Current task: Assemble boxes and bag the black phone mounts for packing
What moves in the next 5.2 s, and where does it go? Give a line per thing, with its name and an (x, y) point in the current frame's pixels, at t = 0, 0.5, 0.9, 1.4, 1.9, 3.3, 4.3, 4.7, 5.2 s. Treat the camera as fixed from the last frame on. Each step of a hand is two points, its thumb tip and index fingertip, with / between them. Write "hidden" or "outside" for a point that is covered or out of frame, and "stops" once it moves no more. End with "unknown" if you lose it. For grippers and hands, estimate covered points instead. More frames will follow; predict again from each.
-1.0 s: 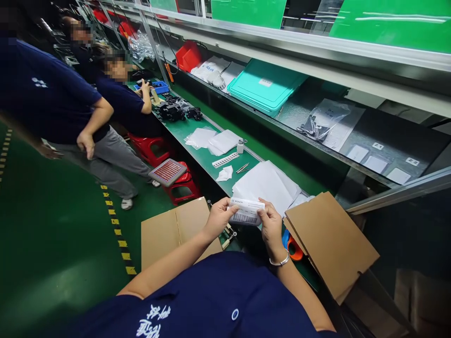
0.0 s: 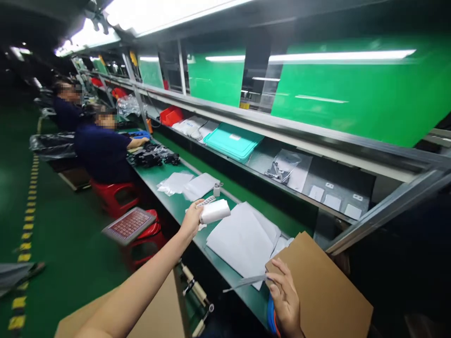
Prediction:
taped cardboard box: (144, 310) (144, 310) (144, 310) (144, 310) (144, 310) outside outside outside outside
roll of white barcode labels: (214, 211) (258, 153) (260, 164) (260, 164) (260, 164) hidden hidden hidden hidden
white barcode label: (247, 282) (257, 261) (264, 248) (270, 235) (214, 284) outside outside stops
left hand: (209, 205)/(209, 203) (269, 159)/(266, 156) (271, 158)/(266, 151) (268, 239)/(268, 232) (209, 273)/(203, 281) outside outside outside unknown

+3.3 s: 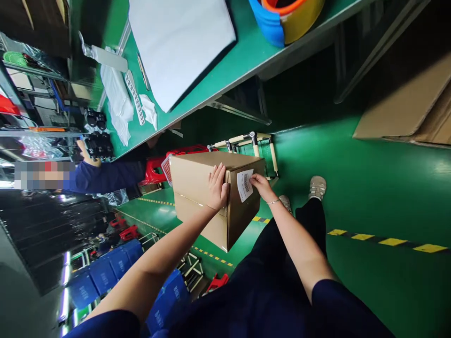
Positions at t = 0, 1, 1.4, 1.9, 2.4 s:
right hand: (248, 180)/(250, 181) (247, 180)/(249, 182) (246, 180)/(248, 182) (244, 180)/(247, 182) (261, 167)/(251, 172)

